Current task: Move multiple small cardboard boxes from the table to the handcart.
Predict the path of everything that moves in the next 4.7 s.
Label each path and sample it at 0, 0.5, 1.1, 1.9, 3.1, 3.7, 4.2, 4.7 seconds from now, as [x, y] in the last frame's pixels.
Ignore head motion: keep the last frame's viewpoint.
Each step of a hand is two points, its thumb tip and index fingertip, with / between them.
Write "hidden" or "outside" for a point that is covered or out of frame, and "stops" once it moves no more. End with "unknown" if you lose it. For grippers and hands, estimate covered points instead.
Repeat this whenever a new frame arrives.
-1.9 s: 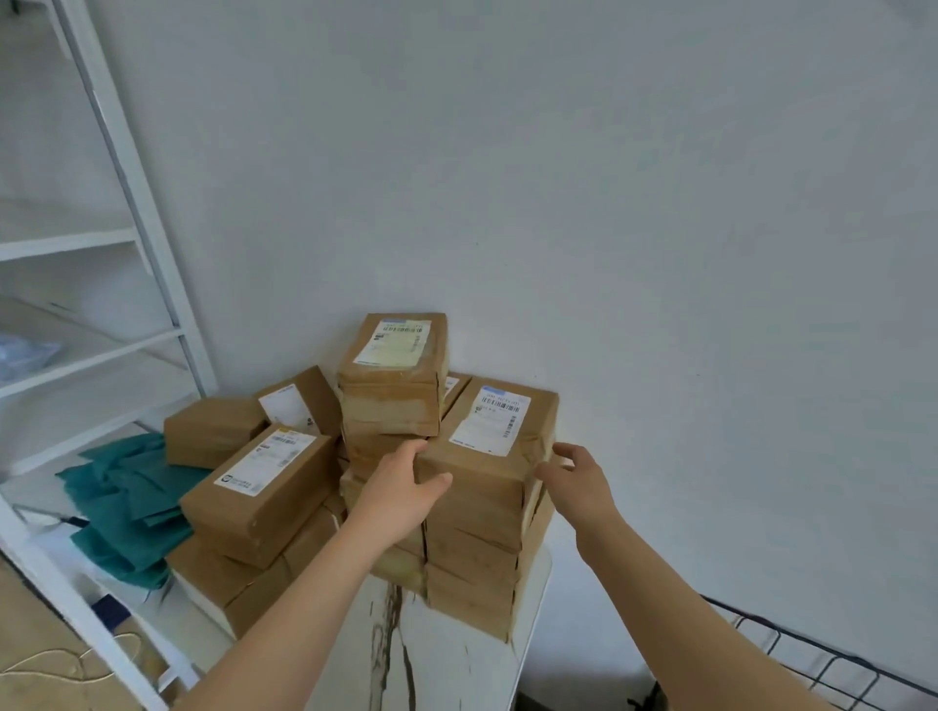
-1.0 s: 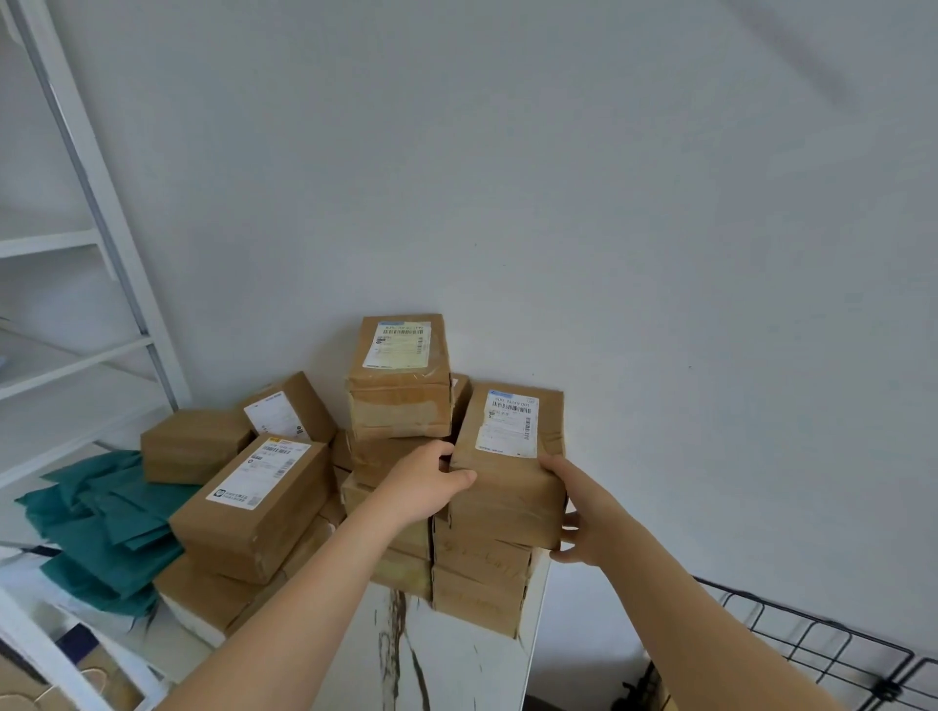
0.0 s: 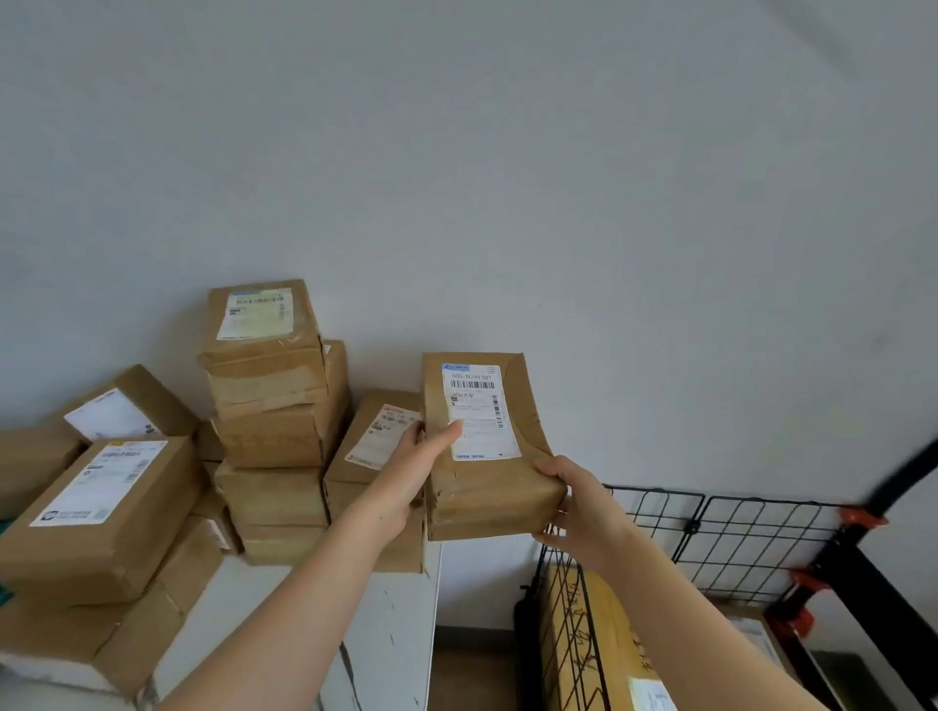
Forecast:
small cardboard box with blue-headed white label: [485, 443] [585, 500] [787, 524] outside outside outside outside hidden
left hand: [464, 421]/[450, 420] [565, 479]/[541, 471] [794, 518]/[757, 496] [853, 679]/[823, 677] outside [779, 672]/[757, 672] [753, 602]/[737, 583] [630, 587]/[615, 553]
right hand: [533, 469]/[532, 469] [635, 534]/[626, 530] [842, 542]/[822, 537] outside outside [837, 710]/outside [784, 614]/[759, 608] [664, 595]/[640, 584]

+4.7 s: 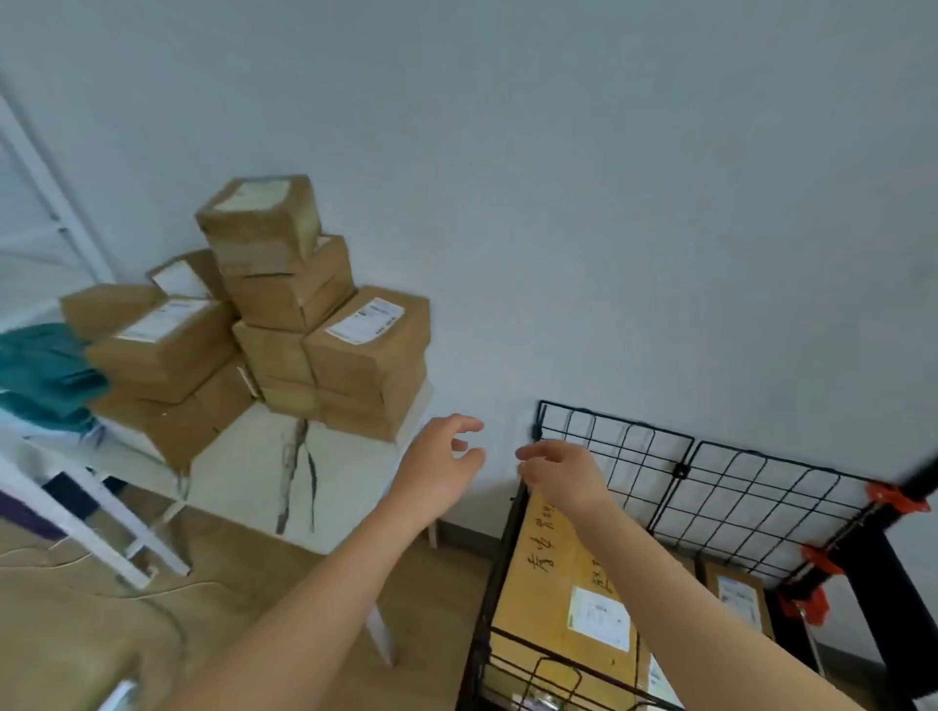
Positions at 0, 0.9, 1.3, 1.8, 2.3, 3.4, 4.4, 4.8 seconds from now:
small taped cardboard box with blue-headed yellowish label: [261, 221] [261, 221] [261, 221] [263, 217] [256, 201] [429, 274] [740, 505] [710, 557]
left hand: [483, 441]/[487, 417] [231, 251]/[217, 228] [209, 176]/[192, 177] [229, 182]/[244, 196] [225, 172]/[230, 176] [411, 258]/[408, 222] [728, 475]/[716, 454] [695, 542]/[686, 524]
right hand: [527, 462]/[512, 452] [334, 271]/[322, 265] [292, 187]/[305, 203] [266, 192]/[276, 220] [261, 186]/[267, 199] [420, 282]/[433, 281] [765, 503]/[767, 502] [735, 559]/[743, 561]

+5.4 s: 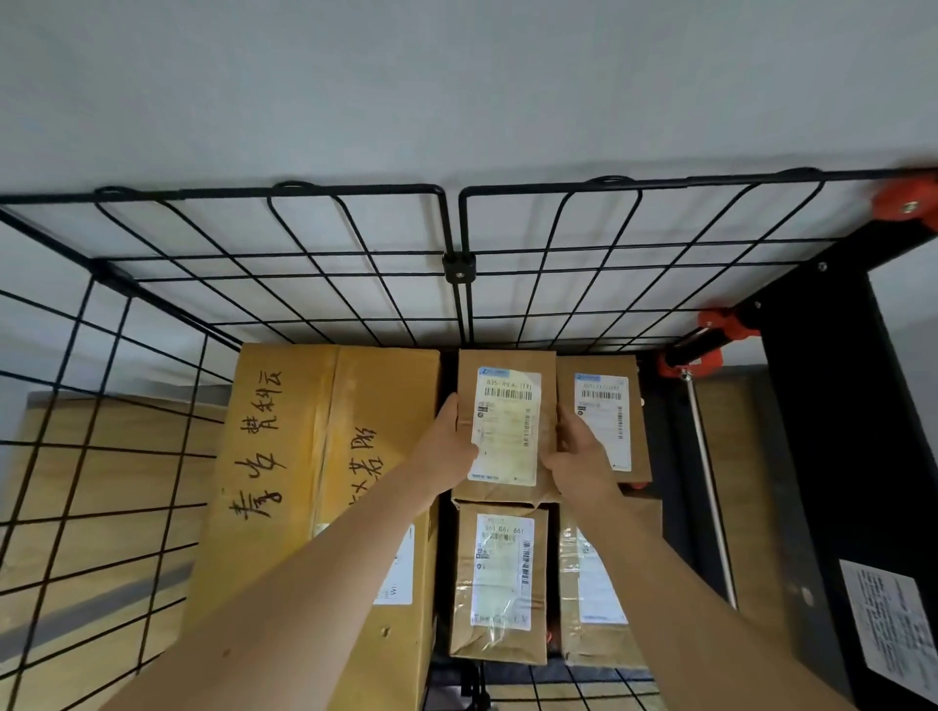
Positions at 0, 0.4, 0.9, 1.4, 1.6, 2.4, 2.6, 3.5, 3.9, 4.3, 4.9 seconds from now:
left hand: [467, 446]/[452, 389] [445, 433]/[449, 390] [272, 475]/[309, 407] unknown
right hand: [539, 444]/[547, 403] [552, 451]/[572, 415] [476, 509]/[468, 458] unknown

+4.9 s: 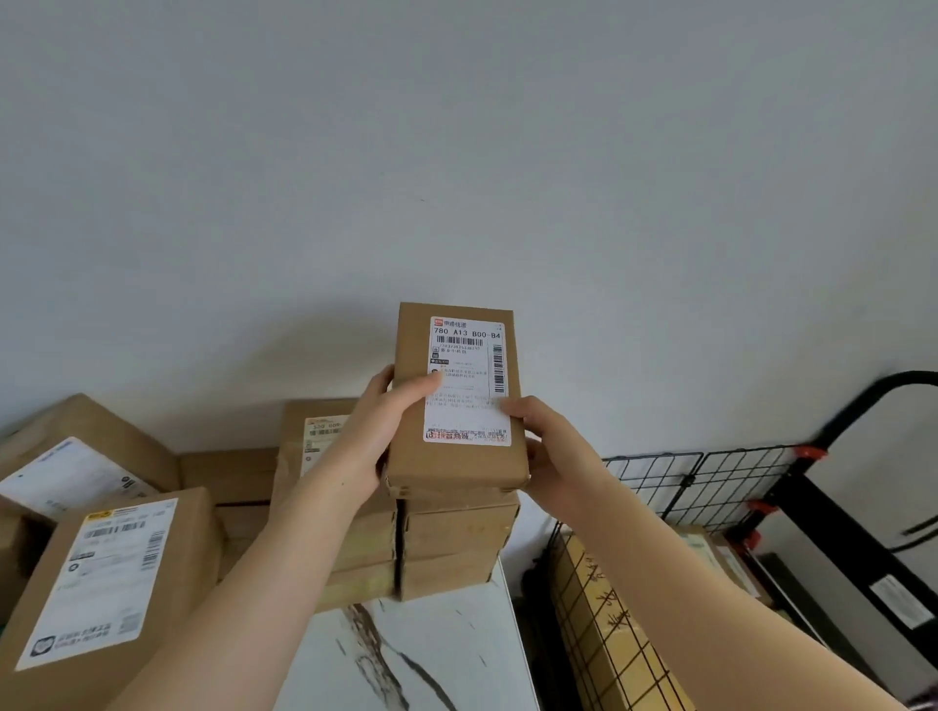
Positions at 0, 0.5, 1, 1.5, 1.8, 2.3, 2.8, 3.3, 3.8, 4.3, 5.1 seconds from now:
small cardboard box with red-marked white label: [459, 396] [680, 449] [875, 526] [826, 541] [802, 581] [797, 641] [769, 650] stops
left hand: [440, 376]/[427, 363] [674, 422]/[642, 407] [879, 515]/[836, 495] [819, 533]/[791, 524] [795, 567]/[765, 563] [786, 622]/[757, 628] [761, 639]/[726, 643] [756, 618]/[730, 617] [752, 577]/[726, 567] [715, 571]/[686, 542] [497, 554]/[482, 516]
right hand: [496, 412]/[486, 413] [719, 464]/[710, 467] [914, 536]/[893, 528] [854, 544]/[843, 527] [818, 576]/[803, 568] [810, 634]/[802, 632] [780, 638]/[770, 643] [798, 621]/[791, 628] [803, 585]/[784, 585] [749, 563]/[723, 559] [560, 514]/[541, 495]

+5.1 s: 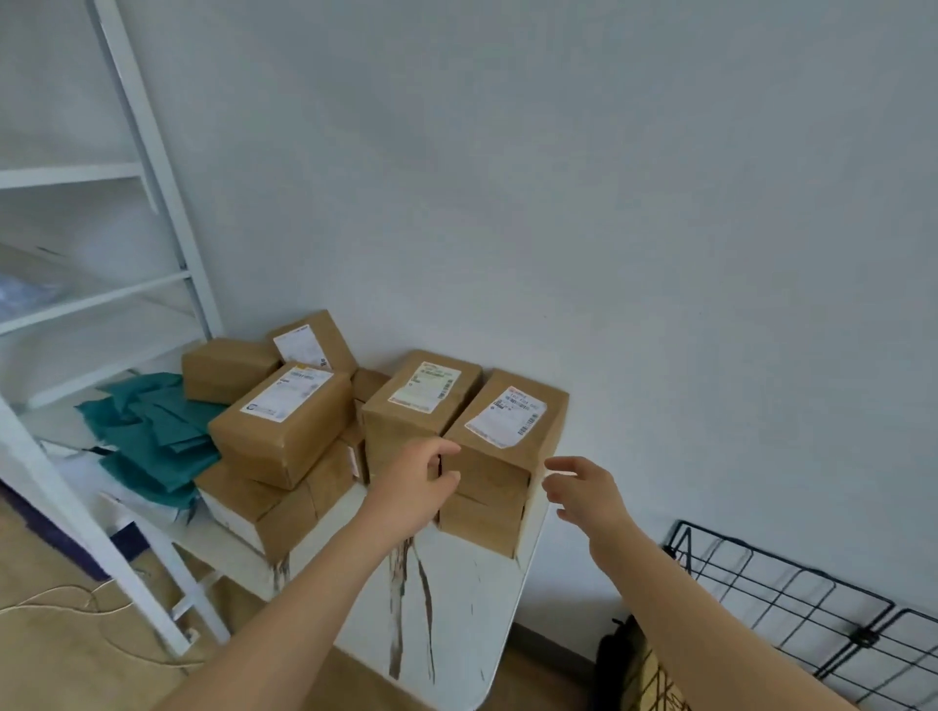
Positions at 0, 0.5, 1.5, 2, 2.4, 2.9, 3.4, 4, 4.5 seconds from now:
small cardboard box with red-marked white label: [506, 437] [506, 437] [519, 428] [552, 477] [595, 549] [754, 674] outside outside outside
left hand: [458, 465]/[465, 439] [488, 394]/[484, 371] [500, 378]/[489, 367] [528, 433]/[522, 438] [574, 498]/[567, 500] [735, 619]/[715, 602] outside outside outside
right hand: [545, 485]/[541, 466] [542, 427]/[559, 422] [543, 411]/[543, 425] [571, 456]/[568, 468] [619, 568]/[625, 581] outside outside outside outside

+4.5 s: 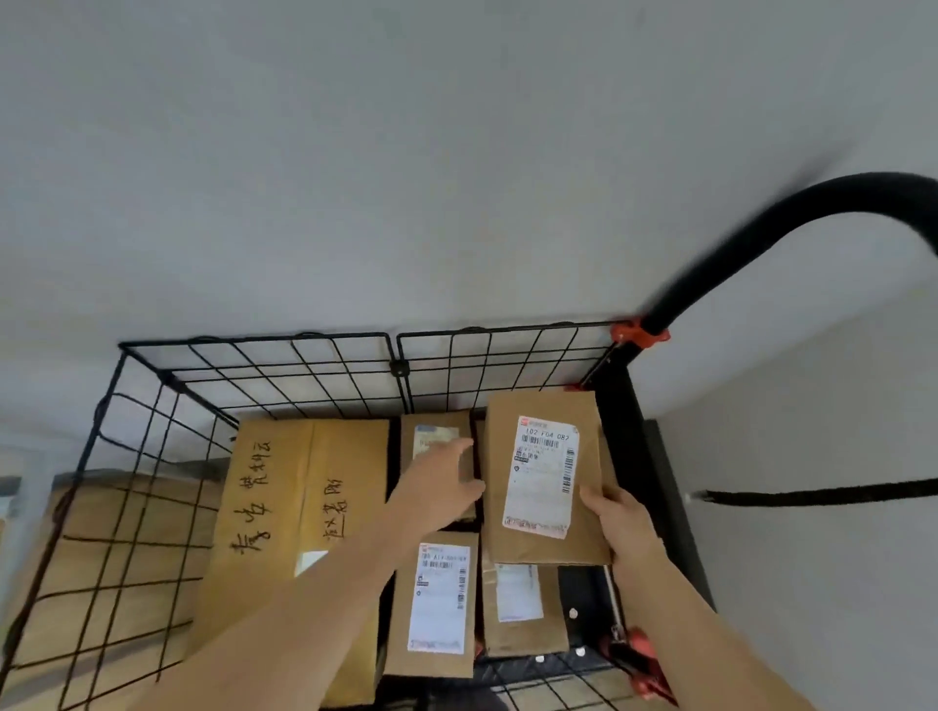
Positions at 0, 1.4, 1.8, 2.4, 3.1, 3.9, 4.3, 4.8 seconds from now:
small cardboard box with red-marked white label: [545, 476] [512, 459] stops
left hand: [483, 478]/[469, 431] [431, 476]/[434, 447] [226, 535]/[241, 470] unknown
right hand: [576, 486]/[589, 483] [529, 472]/[521, 446] [337, 523]/[317, 488] outside outside outside outside outside

